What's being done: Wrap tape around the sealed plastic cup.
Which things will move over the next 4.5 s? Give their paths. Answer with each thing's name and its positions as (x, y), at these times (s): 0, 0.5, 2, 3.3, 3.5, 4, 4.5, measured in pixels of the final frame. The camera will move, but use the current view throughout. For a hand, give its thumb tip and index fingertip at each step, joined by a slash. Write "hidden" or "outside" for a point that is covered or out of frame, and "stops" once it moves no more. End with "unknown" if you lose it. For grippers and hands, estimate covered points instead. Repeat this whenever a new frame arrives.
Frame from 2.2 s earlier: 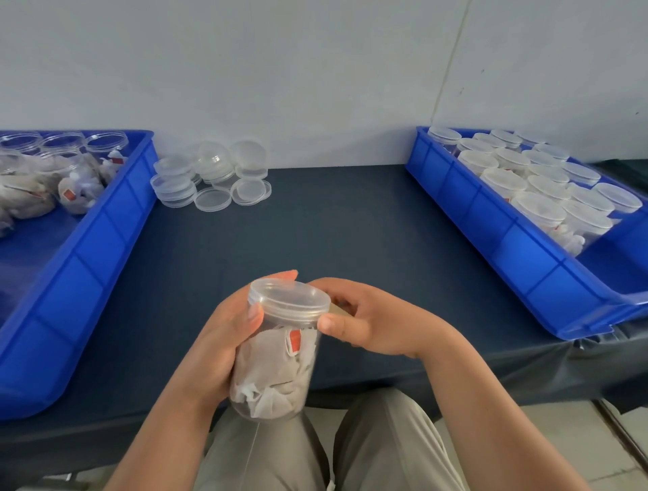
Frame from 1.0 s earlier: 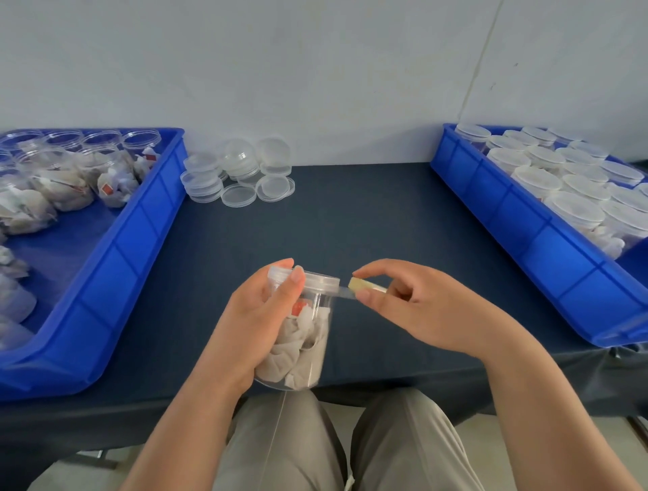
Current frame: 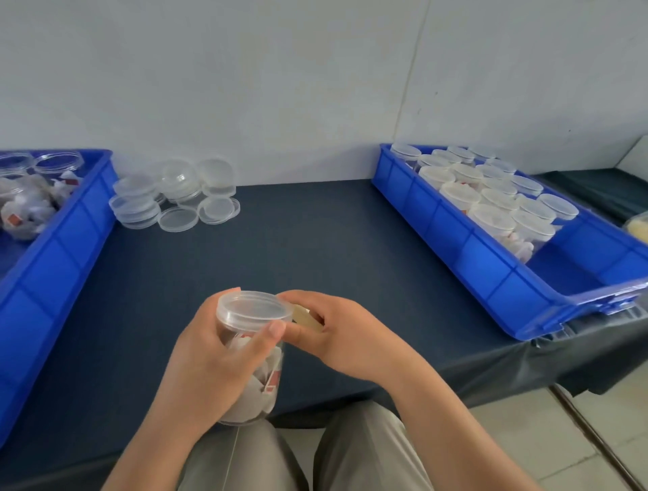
clear lidded plastic cup of tea bags: (250, 356) (237, 365) (250, 362) (224, 382) (230, 364) (224, 361) (221, 384)
yellowish tape roll: (322, 329) hidden (313, 330) (310, 338) (311, 335) (301, 347) (303, 328)
left hand: (265, 321)/(252, 294) (238, 309)/(242, 299) (267, 310)/(226, 267) (223, 326)/(244, 290) (217, 310)/(238, 286) (260, 331)/(228, 284) (210, 320)/(230, 297)
right hand: (270, 320)/(267, 301) (281, 326)/(275, 300) (274, 315)/(274, 301) (274, 335)/(259, 312) (273, 330)/(263, 308) (263, 339)/(259, 313) (271, 328)/(267, 306)

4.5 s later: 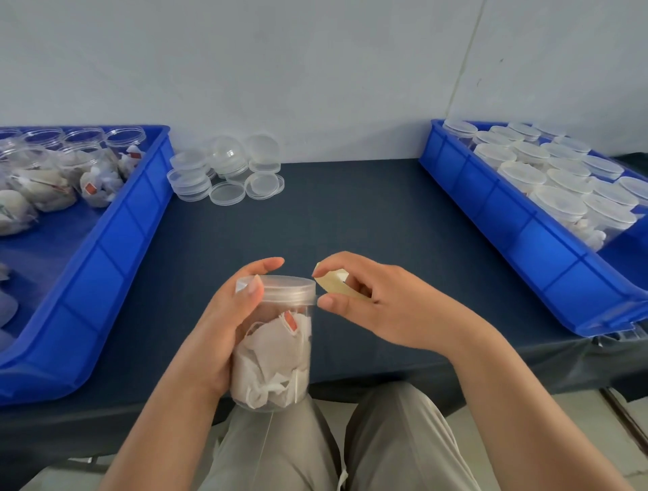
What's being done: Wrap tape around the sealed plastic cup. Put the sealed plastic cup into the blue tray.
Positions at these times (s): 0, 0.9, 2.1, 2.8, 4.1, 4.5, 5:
clear lidded plastic cup of tea bags: (272, 343) (277, 334) (289, 330) (286, 336) (294, 327) (336, 310) outside
yellowish tape roll: (354, 297) (353, 304) (407, 269) (394, 281) stops
left hand: (267, 282)/(280, 265) (317, 326)/(281, 250) (334, 341)/(295, 256) (286, 278)/(275, 252) (247, 272)/(277, 247) (250, 264)/(284, 236) (245, 279)/(260, 279)
right hand: (322, 295)/(317, 276) (322, 317)/(322, 318) (374, 273)/(371, 275) (284, 305)/(286, 260) (329, 296)/(321, 256) (322, 338)/(335, 241) outside

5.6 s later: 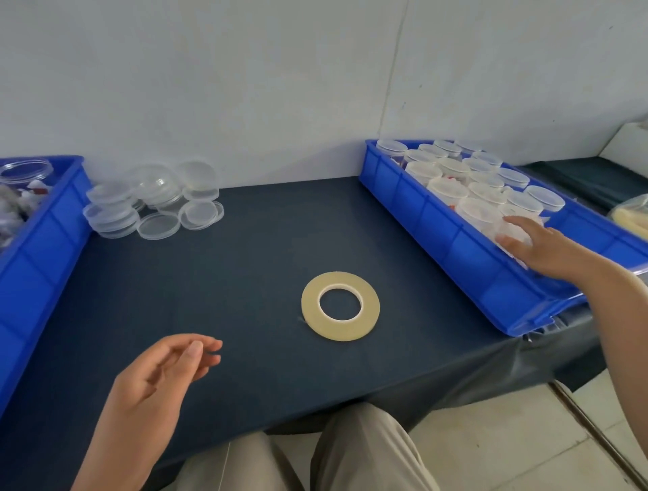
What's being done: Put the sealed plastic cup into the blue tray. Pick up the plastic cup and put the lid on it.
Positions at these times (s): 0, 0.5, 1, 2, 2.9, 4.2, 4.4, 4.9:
clear lidded plastic cup of tea bags: (516, 241) (518, 243) (503, 251) stops
clear plastic cup of tea bags: outside outside outside outside outside (231, 329) (230, 329) (230, 341)
round translucent plastic lid: (158, 226) (158, 226) (158, 226) (158, 226) (158, 226) (163, 243) (156, 269) (215, 310)
left hand: (190, 351)/(214, 345) (206, 357)/(229, 353) (207, 362)/(225, 361) outside (7, 165)/outside (156, 240)/(159, 251) (118, 244)/(134, 263) (225, 275)/(229, 276)
right hand: (495, 230)/(506, 218) (499, 237)/(538, 226) (378, 220)/(380, 222) (227, 370)/(258, 384) (216, 360)/(235, 363) (203, 386)/(238, 309) (202, 382)/(237, 312) (200, 389)/(235, 317)

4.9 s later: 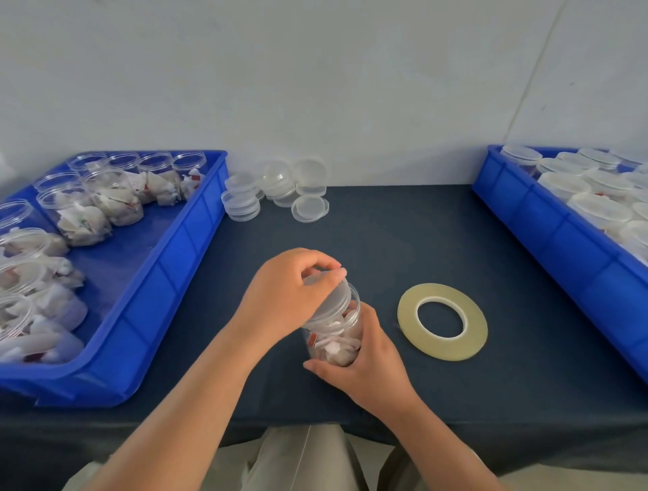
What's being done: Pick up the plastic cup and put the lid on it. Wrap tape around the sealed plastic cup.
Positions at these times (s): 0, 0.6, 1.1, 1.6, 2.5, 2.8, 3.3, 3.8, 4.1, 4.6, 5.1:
yellowish tape roll: (441, 321) (441, 321) (441, 321) (441, 321) (441, 321) (441, 321) (441, 321) (441, 321) (442, 321) (428, 339) (413, 355)
round translucent plastic lid: (325, 299) (334, 303) (340, 310) (338, 307) (340, 316) (340, 317) (337, 311) (333, 304) stops
left hand: (340, 267)/(341, 269) (380, 313)/(346, 289) (374, 334)/(383, 312) (384, 319)/(358, 292) (386, 320)/(364, 307) (362, 333)/(370, 321) (368, 329)/(341, 268) (369, 338)/(336, 271) (353, 327)/(331, 269) (405, 337)/(392, 303) (380, 343)/(379, 340)
right hand: (304, 368)/(339, 309) (308, 354)/(326, 313) (307, 372)/(329, 321) (308, 363)/(330, 313) (318, 359)/(329, 328) (311, 373)/(332, 323) (310, 365)/(336, 302) (328, 371)/(372, 283) (415, 342)/(433, 336) (420, 367)/(426, 364) (405, 372)/(405, 341)

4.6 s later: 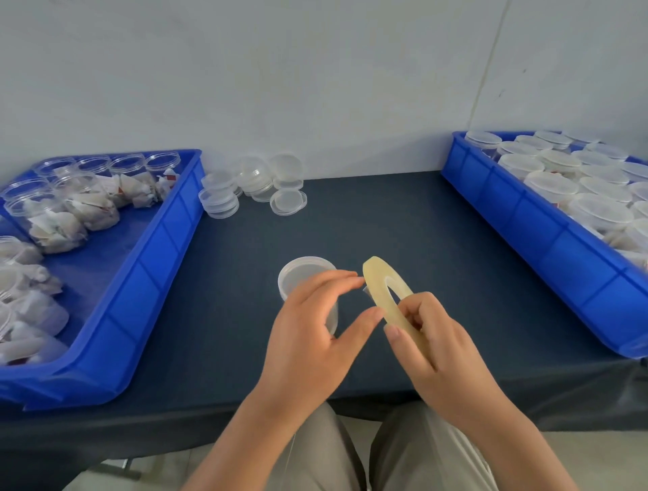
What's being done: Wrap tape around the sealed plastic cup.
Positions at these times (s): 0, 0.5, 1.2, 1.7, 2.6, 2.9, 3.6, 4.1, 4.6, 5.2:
yellowish tape roll: (399, 307) (385, 322) (388, 306) (391, 305) (381, 302) (386, 302) (389, 310) (396, 316) (380, 333) (385, 312)
clear plastic cup of tea bags: (309, 300) (309, 300) (309, 300) (318, 312) (320, 313) (315, 322) (316, 349) (325, 337) (310, 338) (301, 354)
round translucent plastic lid: (307, 279) (307, 279) (307, 279) (318, 276) (324, 278) (319, 282) (326, 296) (341, 294) (314, 293) (311, 299)
left hand: (377, 306)/(365, 278) (355, 313)/(355, 312) (323, 309)/(321, 306) (329, 297)/(302, 265) (342, 292)/(314, 259) (323, 290)/(310, 264) (309, 290)/(328, 296) (304, 277)/(324, 270) (312, 286)/(304, 269) (284, 277)/(325, 306)
right hand: (392, 331)/(398, 331) (379, 338)/(378, 311) (368, 318)/(360, 327) (366, 302)/(368, 319) (352, 296)/(361, 318) (355, 297)/(357, 306) (360, 302)/(348, 295) (362, 306)/(354, 297) (357, 328)/(355, 277) (370, 309)/(352, 288)

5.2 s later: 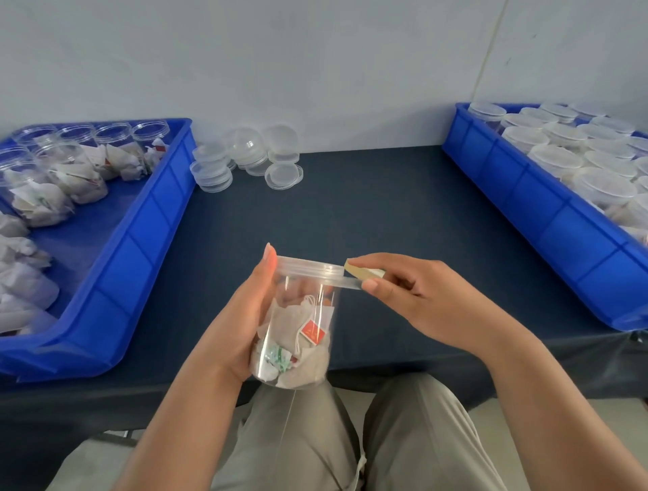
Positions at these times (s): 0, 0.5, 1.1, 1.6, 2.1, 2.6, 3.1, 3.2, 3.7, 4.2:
yellowish tape roll: (385, 282) (374, 290) (386, 289) (390, 283) (389, 289) (382, 305) (391, 289) (392, 288) (457, 233) (418, 269)
clear plastic cup of tea bags: (298, 324) (307, 337) (319, 326) (300, 337) (319, 334) (311, 324) (301, 325) (301, 325) (307, 356) (307, 333)
round translucent plastic lid: (308, 269) (323, 283) (322, 282) (305, 281) (323, 278) (312, 286) (306, 287) (307, 287) (311, 313) (300, 289)
left hand: (279, 247)/(322, 279) (289, 251)/(348, 289) (355, 305)/(317, 257) (301, 281)/(314, 270) (302, 273)/(318, 258) (349, 313)/(303, 238) (342, 316)/(308, 254) (344, 309)/(306, 251) (336, 363)/(316, 267) (329, 302)/(299, 262)
right hand: (368, 280)/(350, 260) (357, 283)/(337, 271) (349, 294)/(342, 276) (368, 289)/(357, 265) (357, 285)/(339, 268) (336, 303)/(331, 271) (353, 300)/(341, 302) (351, 299)/(341, 300) (424, 241)/(422, 251) (378, 284)/(375, 262)

